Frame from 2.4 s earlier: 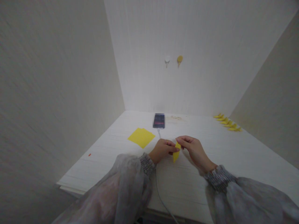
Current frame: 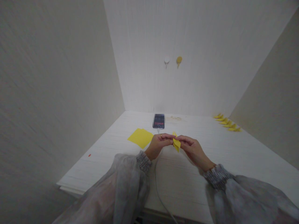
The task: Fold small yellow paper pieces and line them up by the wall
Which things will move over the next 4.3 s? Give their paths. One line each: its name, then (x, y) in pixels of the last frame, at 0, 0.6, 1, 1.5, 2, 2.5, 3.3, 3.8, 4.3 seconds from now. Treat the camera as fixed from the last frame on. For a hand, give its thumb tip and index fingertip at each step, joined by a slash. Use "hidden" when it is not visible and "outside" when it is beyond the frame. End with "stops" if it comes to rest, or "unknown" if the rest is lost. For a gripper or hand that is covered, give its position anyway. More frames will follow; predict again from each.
folded yellow paper: (177, 143) (177, 141) (176, 141) (176, 142) (176, 144) (173, 148) (173, 148) (174, 147) (174, 137)
left hand: (174, 142)/(175, 137) (175, 140)/(174, 140) (175, 139)/(173, 139) (176, 139)/(172, 140) (177, 138)/(173, 134) (175, 137)/(173, 143) (173, 136)/(172, 144) (172, 135)/(171, 142) (176, 139)/(176, 141)
right hand: (178, 144)/(176, 139) (178, 140)/(178, 140) (178, 139)/(177, 141) (177, 138)/(179, 141) (177, 139)/(181, 138) (174, 143)/(179, 140) (172, 145)/(176, 139) (173, 144)/(171, 146) (177, 142)/(177, 145)

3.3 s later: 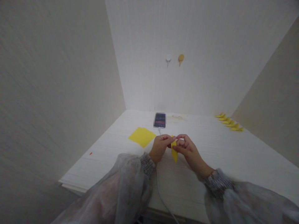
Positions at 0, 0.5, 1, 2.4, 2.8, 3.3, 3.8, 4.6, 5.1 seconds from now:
folded yellow paper: (174, 148) (176, 148) (176, 137) (177, 145) (179, 144) (179, 143) (179, 139) (177, 136) (176, 136)
left hand: (175, 137)/(173, 144) (174, 135)/(173, 142) (177, 139)/(177, 142) (177, 141)/(174, 139) (176, 141)/(176, 138) (178, 143)/(176, 138) (178, 144)/(176, 139) (177, 139)/(174, 139) (177, 138)/(172, 138)
right hand: (174, 146)/(178, 139) (174, 144)/(172, 147) (178, 142)/(178, 145) (179, 141)/(179, 140) (180, 144)/(176, 138) (181, 143)/(179, 140) (181, 142)/(179, 141) (179, 140)/(180, 140) (179, 139)/(180, 139)

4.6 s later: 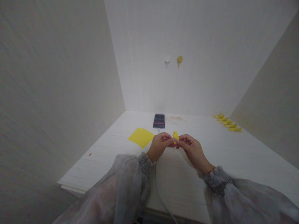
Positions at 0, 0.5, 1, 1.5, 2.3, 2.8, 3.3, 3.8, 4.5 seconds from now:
folded yellow paper: (176, 137) (175, 137) (175, 137) (172, 140) (171, 144) (173, 142) (173, 142) (174, 142) (174, 138)
left hand: (175, 140)/(173, 140) (175, 139)/(171, 139) (175, 139)/(170, 135) (176, 141)/(175, 142) (172, 137)/(169, 145) (174, 138)/(173, 144) (175, 140)/(171, 144) (176, 141)/(173, 144) (178, 144)/(176, 139)

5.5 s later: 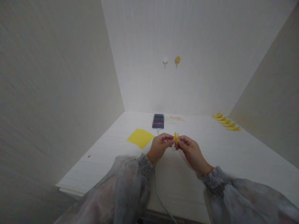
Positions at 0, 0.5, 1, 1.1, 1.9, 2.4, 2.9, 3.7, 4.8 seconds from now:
right hand: (178, 140)/(176, 141) (178, 141)/(176, 143) (178, 140)/(178, 142) (178, 140)/(178, 141) (178, 141)/(176, 139) (177, 142)/(173, 142) (179, 143)/(178, 147) stops

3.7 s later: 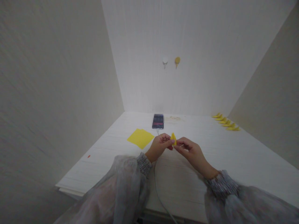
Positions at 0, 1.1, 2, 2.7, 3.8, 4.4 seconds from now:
right hand: (176, 146)/(175, 146) (175, 144)/(177, 147) (173, 148)/(173, 147) (178, 142)/(179, 138) (178, 144)/(177, 143) (179, 143)/(178, 142)

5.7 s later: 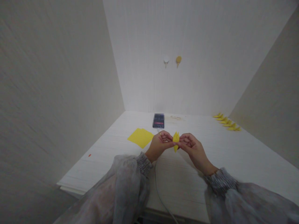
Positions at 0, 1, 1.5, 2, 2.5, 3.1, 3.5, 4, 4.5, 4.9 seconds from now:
left hand: (177, 145)/(171, 139) (174, 143)/(165, 135) (175, 139)/(174, 139) (175, 138)/(173, 138) (175, 140)/(175, 136) (176, 143)/(173, 137) (175, 143)/(173, 140) (174, 143)/(175, 142) (176, 143)/(168, 135) (176, 144)/(170, 137)
right hand: (179, 143)/(181, 139) (177, 143)/(183, 135) (178, 141)/(175, 138) (178, 141)/(175, 140) (179, 140)/(179, 138) (178, 141)/(178, 139) stops

